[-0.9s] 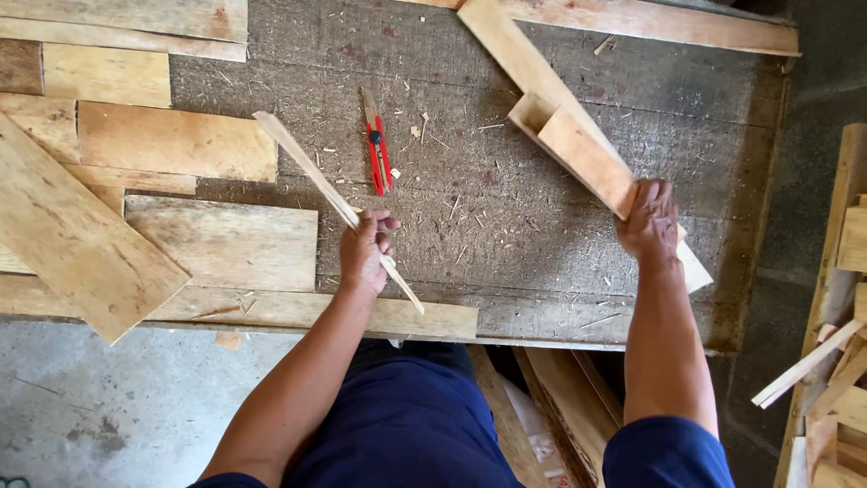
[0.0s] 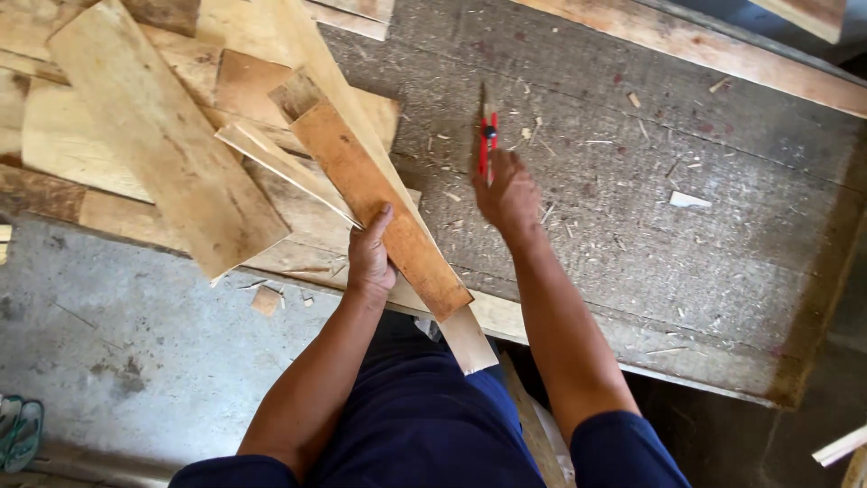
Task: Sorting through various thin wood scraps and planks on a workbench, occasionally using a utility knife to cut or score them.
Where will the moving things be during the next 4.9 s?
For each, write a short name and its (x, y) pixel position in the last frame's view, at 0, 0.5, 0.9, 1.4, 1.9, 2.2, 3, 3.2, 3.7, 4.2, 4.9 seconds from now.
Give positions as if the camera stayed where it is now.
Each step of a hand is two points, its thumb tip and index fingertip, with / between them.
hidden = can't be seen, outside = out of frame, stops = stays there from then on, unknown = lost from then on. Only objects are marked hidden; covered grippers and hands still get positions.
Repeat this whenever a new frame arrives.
bundle of thin wood planks: (366, 190) (308, 184) (304, 170) (206, 185) (194, 178) (184, 174) (167, 191) (182, 192) (207, 205) (248, 208) (388, 225)
narrow pale wood strip: (291, 172) (225, 176) (222, 157) (138, 192) (121, 182) (111, 182) (82, 213) (99, 217) (124, 224) (160, 230) (319, 214)
red utility knife: (486, 138) (463, 135) hidden hidden hidden hidden hidden hidden hidden hidden hidden
left hand: (386, 209)/(386, 198) (309, 195)/(330, 181) (308, 182)/(331, 174) (221, 204)/(250, 191) (200, 191)/(229, 178) (188, 194)/(221, 179) (169, 208)/(203, 190) (184, 210)/(216, 193) (197, 207)/(231, 189) (241, 211)/(275, 196) (387, 218)/(403, 208)
right hand: (472, 173)/(493, 157) (460, 159)/(463, 154) (380, 180)/(381, 187) (394, 104)/(400, 103) (398, 157)/(391, 124) (425, 161)/(428, 123) (432, 198)/(440, 160) (449, 176)/(485, 143) (468, 187)/(461, 181) (475, 180)/(480, 163) (477, 245)/(466, 210)

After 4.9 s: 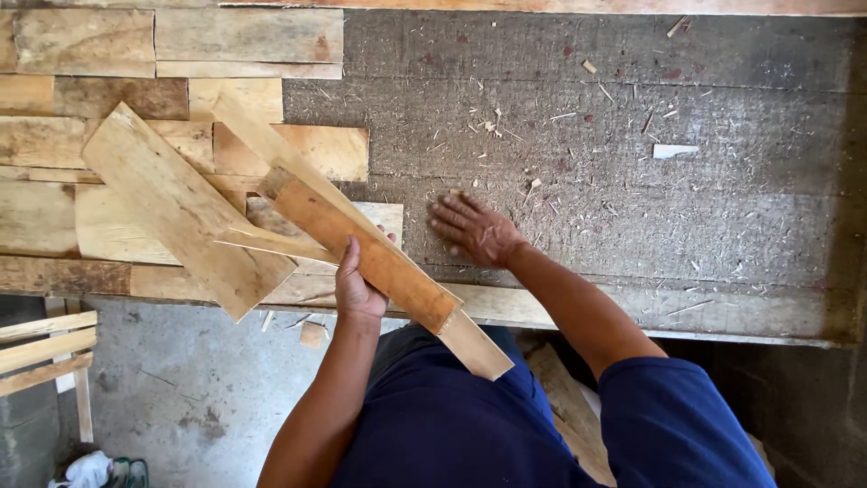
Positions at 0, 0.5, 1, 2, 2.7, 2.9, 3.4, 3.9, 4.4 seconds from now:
bundle of thin wood planks: (352, 244) (353, 250) (361, 255) (360, 263) stops
narrow pale wood strip: (284, 247) (286, 260) (290, 267) (294, 279) (286, 294) (289, 284) stops
left hand: (347, 238)/(366, 226) (348, 247)/(367, 232) (351, 251)/(369, 237) (353, 261)/(371, 245) (343, 268)/(362, 252) (348, 265)/(368, 249) (346, 263)/(368, 246) (345, 259)/(374, 243) (339, 261)/(366, 245)
right hand: (448, 244)/(431, 213) (463, 251)/(447, 215) (486, 223)/(476, 181) (473, 228)/(464, 187) (493, 155)/(519, 117) (450, 154)/(470, 109) (509, 136)/(552, 110) (488, 89)/(524, 56) (485, 61)/(510, 23)

